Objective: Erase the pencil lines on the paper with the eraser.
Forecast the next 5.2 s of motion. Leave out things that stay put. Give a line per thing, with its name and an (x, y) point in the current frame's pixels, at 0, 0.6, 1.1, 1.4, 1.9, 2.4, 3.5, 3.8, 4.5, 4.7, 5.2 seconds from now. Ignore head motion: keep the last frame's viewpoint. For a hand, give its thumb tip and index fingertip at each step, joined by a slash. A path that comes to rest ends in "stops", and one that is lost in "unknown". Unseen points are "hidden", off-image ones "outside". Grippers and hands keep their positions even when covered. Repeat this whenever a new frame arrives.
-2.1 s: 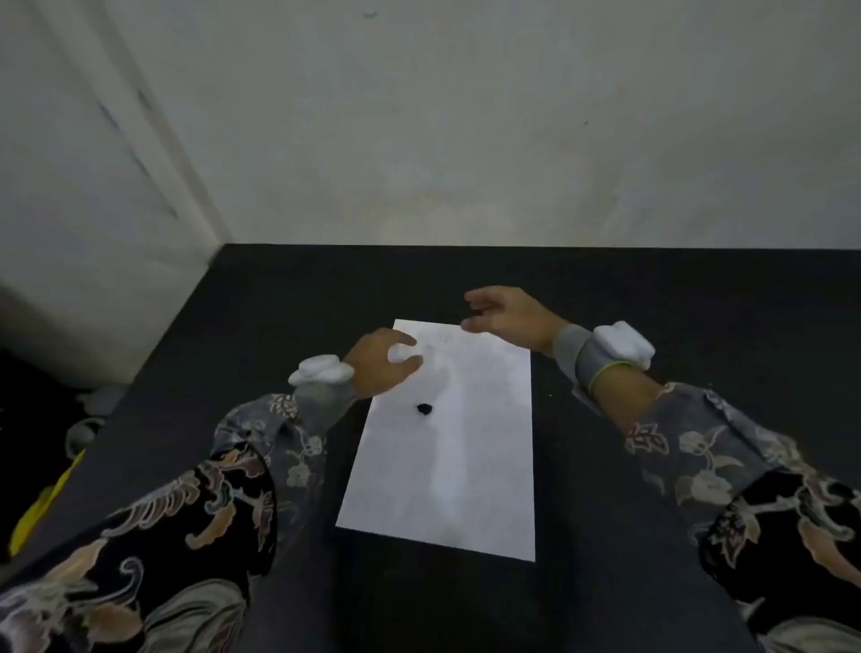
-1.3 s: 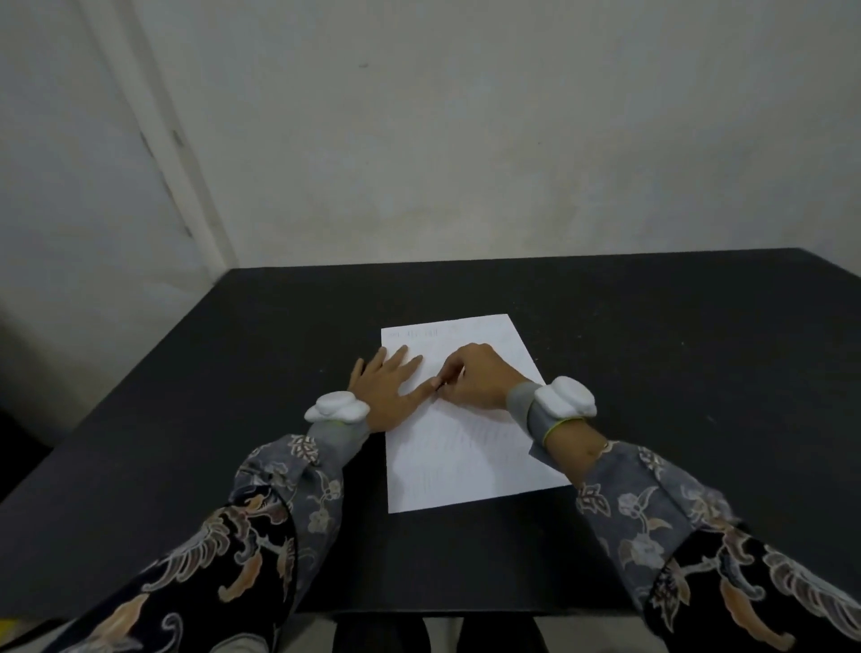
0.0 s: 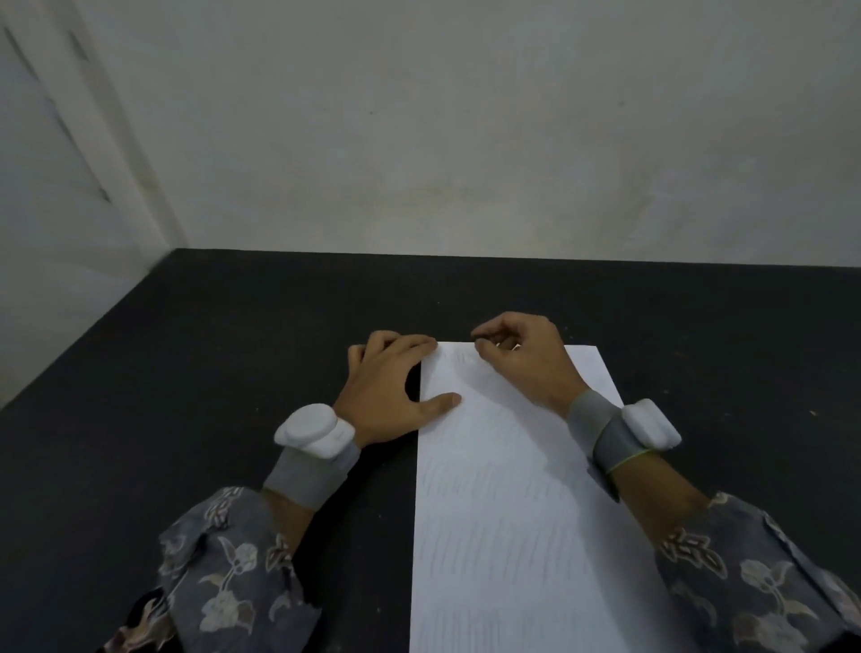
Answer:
small black eraser: (479, 339) (494, 373) (473, 375) (469, 386) (460, 385) (460, 391) (456, 382) (457, 382) (458, 383) stops
left hand: (461, 395)/(441, 339) (478, 423)/(450, 351) (474, 416)/(452, 358) (481, 437)/(463, 372) (483, 440)/(462, 368) (483, 446)/(465, 371) stops
right hand: (480, 339)/(473, 331) (494, 371)/(486, 364) (472, 377)/(467, 363) (467, 391)/(462, 373) (455, 389)/(445, 370) (457, 395)/(446, 380) (456, 388)/(447, 372) (456, 387)/(447, 371) (457, 389)/(450, 376) (464, 385)/(457, 375) (465, 388)/(458, 375)

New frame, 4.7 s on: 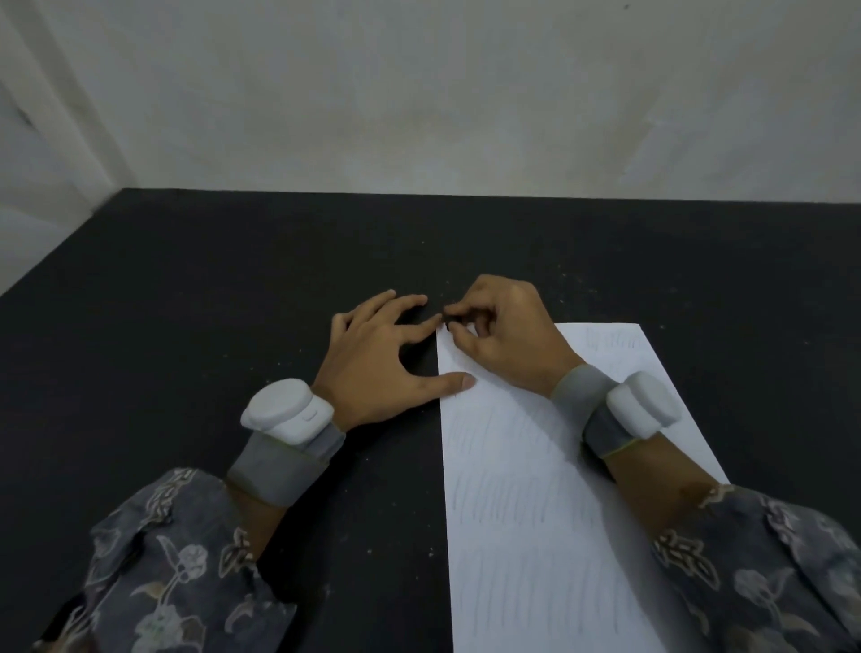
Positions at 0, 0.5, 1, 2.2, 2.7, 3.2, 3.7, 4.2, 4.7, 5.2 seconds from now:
small black eraser: (449, 320) (451, 327) (448, 310) (449, 318) (444, 320) (447, 311) (443, 316) (446, 305) stops
left hand: (473, 382)/(453, 311) (474, 383)/(454, 311) (467, 373)/(449, 307) (472, 368)/(450, 300) (469, 365)/(449, 300) (468, 358)/(450, 306) (469, 359)/(446, 298) (471, 360)/(448, 298) (469, 356)/(446, 295) (480, 358)/(451, 301)
right hand: (452, 324)/(444, 314) (453, 327)/(445, 314) (453, 311)/(447, 298) (450, 317)/(444, 304) (447, 320)/(441, 306) (453, 314)/(448, 303) (449, 313)/(444, 303) (447, 309)/(442, 300) (453, 311)/(447, 301) (453, 306)/(444, 292)

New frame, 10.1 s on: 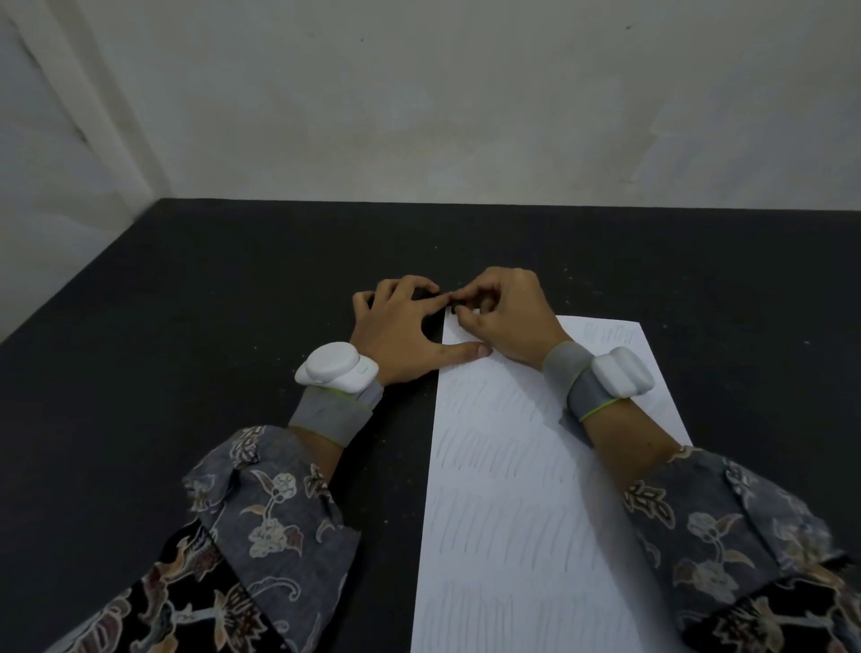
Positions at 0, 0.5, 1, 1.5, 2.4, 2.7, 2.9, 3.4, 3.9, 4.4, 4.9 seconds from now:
right hand: (459, 310)/(452, 297) (465, 313)/(456, 301) (463, 318)/(453, 308) (464, 311)/(458, 298) (461, 310)/(452, 297) (463, 308)/(454, 294) (462, 312)/(453, 298) (465, 313)/(456, 299) (468, 312)/(460, 302) (464, 313)/(458, 301) (473, 321)/(463, 313)

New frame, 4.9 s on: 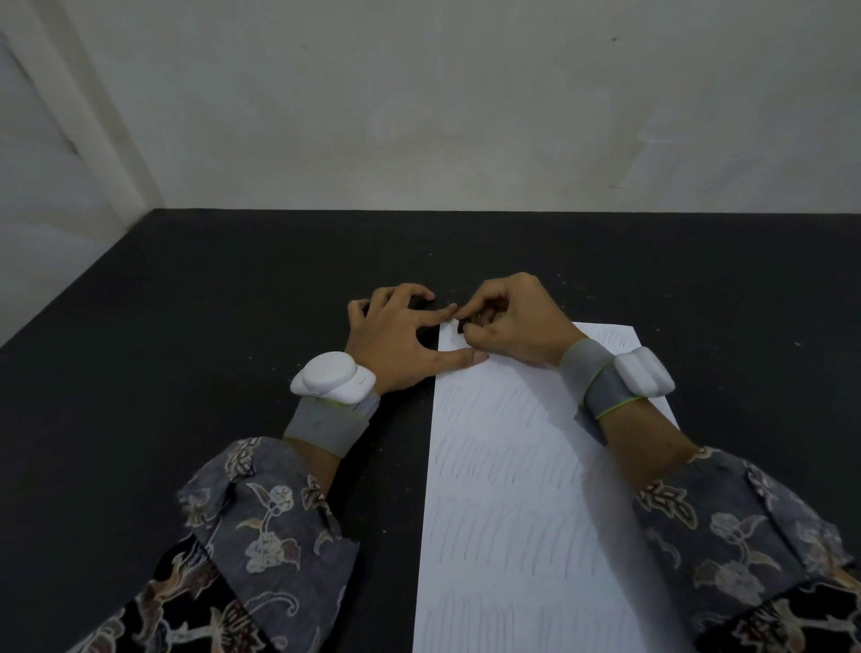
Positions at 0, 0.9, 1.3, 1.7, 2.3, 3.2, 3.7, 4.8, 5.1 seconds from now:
small black eraser: (461, 326) (460, 325) (458, 314) (456, 313) (455, 314) (459, 324) (481, 288) (447, 317) (440, 319)
white paper sheet with pencil lines: (543, 460) (543, 460) (543, 460) (543, 460) (543, 460) (543, 460) (543, 460) (524, 477) (524, 476)
left hand: (484, 357)/(460, 307) (481, 356)/(460, 306) (481, 357)/(461, 308) (481, 357)/(459, 307) (478, 354)/(459, 307) (481, 355)/(458, 305) (479, 353)/(456, 304) (478, 378)/(443, 306) (463, 384)/(435, 305)
right hand: (468, 328)/(458, 320) (464, 324)/(455, 315) (462, 314)/(453, 303) (462, 313)/(453, 303) (462, 318)/(454, 308) (462, 324)/(455, 315) (489, 290)/(480, 283) (455, 318)/(448, 307) (444, 325)/(441, 312)

